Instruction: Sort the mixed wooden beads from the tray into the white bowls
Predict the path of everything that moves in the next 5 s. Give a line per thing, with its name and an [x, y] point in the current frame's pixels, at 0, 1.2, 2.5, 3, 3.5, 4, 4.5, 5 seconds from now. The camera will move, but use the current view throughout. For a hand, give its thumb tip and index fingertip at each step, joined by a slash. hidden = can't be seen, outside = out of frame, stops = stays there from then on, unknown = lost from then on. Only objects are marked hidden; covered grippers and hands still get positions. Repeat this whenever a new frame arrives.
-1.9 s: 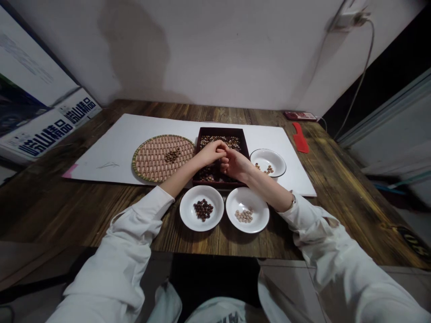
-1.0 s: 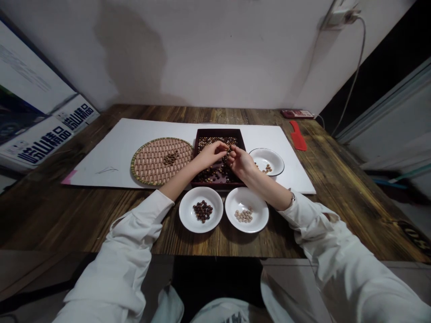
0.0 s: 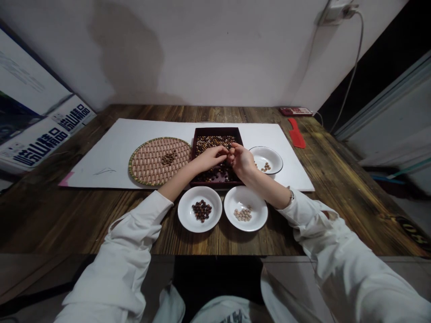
left hand: [227, 157]/[230, 157] [227, 160]/[230, 160] [226, 158]/[230, 161] [227, 160]/[230, 161] [225, 166]/[230, 162] [225, 171]/[230, 164] stops
right hand: [232, 148]/[234, 144] [245, 143]/[246, 139] [248, 141]/[245, 133] [246, 141]/[242, 135] [243, 143]/[240, 139] [240, 146]/[239, 141] stops

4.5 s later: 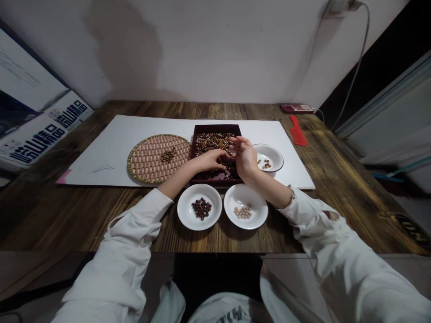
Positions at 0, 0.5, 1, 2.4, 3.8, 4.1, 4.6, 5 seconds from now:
left hand: [226, 170]/[229, 162] [224, 169]/[228, 162] [222, 167]/[226, 164] [221, 167]/[223, 167] [223, 144]/[226, 143] stops
right hand: [240, 145]/[239, 139] [239, 146]/[238, 139] [238, 145]/[237, 139] [228, 149]/[228, 144] [221, 152]/[223, 151] [223, 152]/[222, 150] stops

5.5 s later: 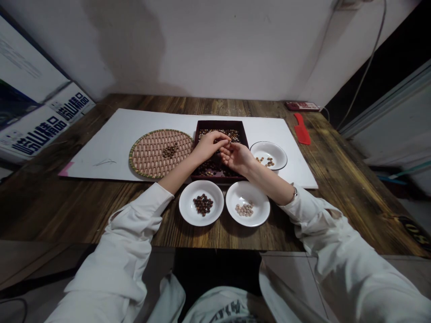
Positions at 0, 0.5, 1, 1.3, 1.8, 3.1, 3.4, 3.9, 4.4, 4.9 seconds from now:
dark brown wooden bead: [226, 145] hidden hidden hidden hidden hidden [217, 148] [211, 161] [203, 176] [202, 180]
left hand: [227, 141]/[230, 141] [227, 142]/[230, 143] [225, 143]/[231, 144] [225, 143]/[231, 144] [225, 144]/[231, 145] [222, 136]/[227, 144] [222, 135]/[226, 144] [222, 147]/[223, 150] [223, 153]/[224, 152] [224, 155]/[227, 155]
right hand: [228, 145]/[226, 144] [230, 143]/[229, 144] [230, 145]/[229, 144] [229, 145]/[228, 144] [227, 147]/[228, 145] [217, 140]/[222, 145] [214, 144]/[221, 148] [208, 158]/[211, 160] [202, 176]/[204, 175] [203, 183]/[201, 181]

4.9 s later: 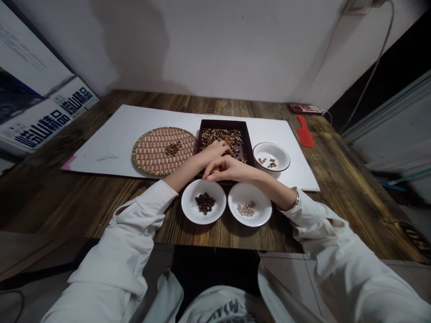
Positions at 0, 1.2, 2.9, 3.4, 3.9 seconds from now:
right hand: [207, 181]/[204, 180] [207, 176]/[202, 181] [204, 162]/[204, 166] [207, 157]/[218, 171] [211, 160]/[220, 168]

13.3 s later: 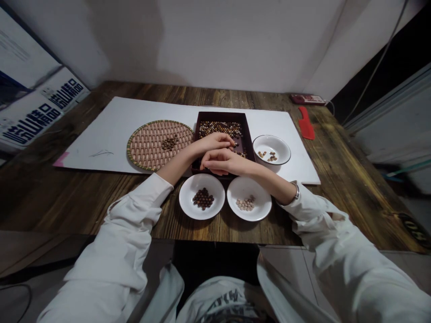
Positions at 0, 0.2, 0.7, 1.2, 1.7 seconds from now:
left hand: [230, 145]/[233, 146] [234, 144]/[235, 145] [238, 144]/[237, 142] [238, 141]/[237, 136] [231, 133]/[231, 126]
right hand: [202, 164]/[202, 170] [202, 164]/[202, 170] [202, 162]/[202, 168] [203, 155]/[203, 162] [218, 132]/[217, 142]

